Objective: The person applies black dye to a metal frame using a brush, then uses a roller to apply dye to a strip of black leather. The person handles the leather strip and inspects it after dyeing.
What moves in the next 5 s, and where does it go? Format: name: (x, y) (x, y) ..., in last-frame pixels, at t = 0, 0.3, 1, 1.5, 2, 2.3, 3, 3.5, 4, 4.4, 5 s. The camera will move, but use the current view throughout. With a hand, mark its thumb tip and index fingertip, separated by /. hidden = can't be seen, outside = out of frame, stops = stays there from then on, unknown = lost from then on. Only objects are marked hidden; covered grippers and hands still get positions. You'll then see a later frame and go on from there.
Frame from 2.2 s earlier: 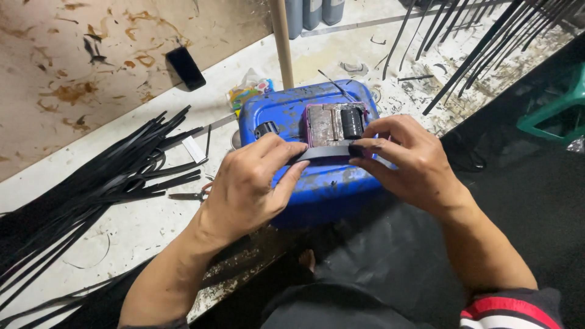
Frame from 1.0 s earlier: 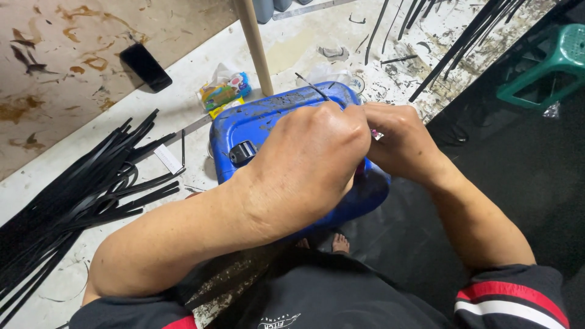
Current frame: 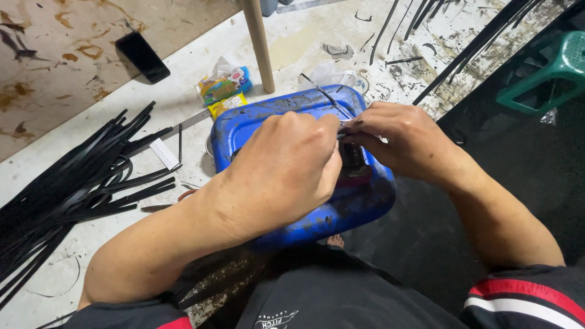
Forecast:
long black leather strip: (344, 133) (321, 142) (328, 143) (351, 137) (348, 138) (353, 137) (347, 137) (349, 135) (353, 135) (359, 135) (347, 135)
left hand: (327, 149)/(317, 150) (306, 156)/(291, 155) (308, 150)/(301, 147) (334, 142)/(328, 144) (337, 144)/(340, 142) (331, 144)/(334, 145) (330, 139)/(336, 141) stops
right hand: (350, 137)/(344, 132) (350, 134)/(345, 139) (357, 138)/(359, 135) (379, 140)/(390, 136) (357, 138)/(363, 135) (379, 138)/(389, 135) (357, 138)/(362, 132) (358, 137)/(364, 130) (365, 136)/(370, 130) (384, 135)/(393, 131) (355, 133)/(359, 132)

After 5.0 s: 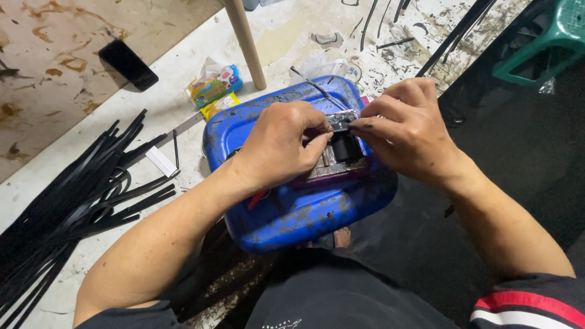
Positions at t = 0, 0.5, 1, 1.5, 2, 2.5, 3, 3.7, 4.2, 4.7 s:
long black leather strip: (342, 131) (342, 130) (344, 130) (347, 132) (350, 130) (356, 129) (359, 129) (366, 126) (370, 125) (361, 127)
right hand: (350, 128)/(354, 126) (348, 129)/(355, 126) (349, 129)/(358, 127) (355, 129)/(369, 126) (365, 129)/(377, 125) (375, 128)/(389, 125) (381, 128)/(396, 123) (381, 132)/(390, 121) (374, 131)/(382, 120) (367, 134)/(371, 121)

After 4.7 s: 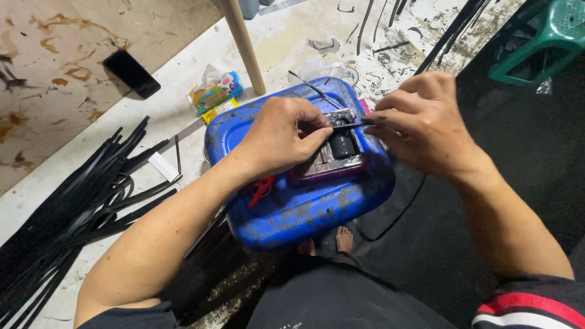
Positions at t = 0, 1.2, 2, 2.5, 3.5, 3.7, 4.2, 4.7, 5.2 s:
long black leather strip: (358, 124) (364, 125) (356, 124) (411, 163) (445, 161) (445, 160) (478, 171) (440, 226) outside
left hand: (327, 130)/(325, 135) (329, 129)/(325, 134) (326, 132)/(326, 133) (326, 135)/(330, 138) (347, 123)/(344, 127) (349, 125)/(347, 126) (392, 117)/(389, 86) (437, 235)/(426, 251) outside
right hand: (364, 131)/(367, 119) (380, 122)/(390, 118) (366, 118)/(380, 119) (382, 117)/(396, 117) (418, 90)/(450, 112) (417, 87)/(449, 112) (463, 106)/(503, 114) (469, 236)/(473, 238) outside

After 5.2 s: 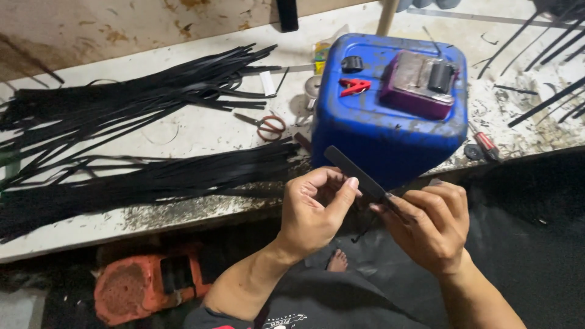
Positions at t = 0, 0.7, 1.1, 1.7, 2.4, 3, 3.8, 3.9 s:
long black leather strip: (366, 183) (107, 299) outside outside outside outside outside outside
left hand: (355, 180)/(354, 192) (65, 324)/(75, 327) outside outside outside outside outside outside
right hand: (374, 205)/(389, 199) (173, 269)/(162, 287) (98, 306)/(102, 315) (63, 318)/(70, 324) outside outside outside outside

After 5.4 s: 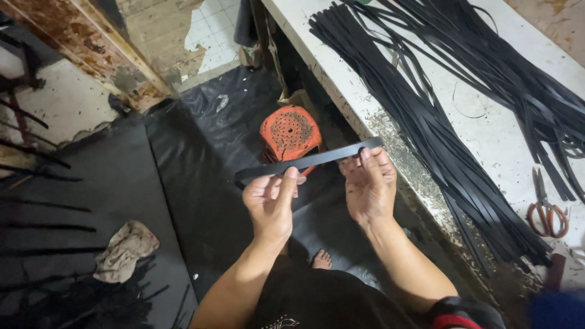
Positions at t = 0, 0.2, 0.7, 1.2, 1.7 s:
long black leather strip: (297, 164) (284, 146) (261, 112) (260, 93) (272, 85)
left hand: (295, 172)/(292, 172) (291, 152)/(287, 153) (247, 120)/(244, 129) (237, 108)/(232, 108) (238, 97)/(237, 103)
right hand: (365, 152)/(364, 154) (331, 142)/(334, 144) (320, 101)/(322, 103) (314, 83)/(316, 84) (306, 83)/(310, 82)

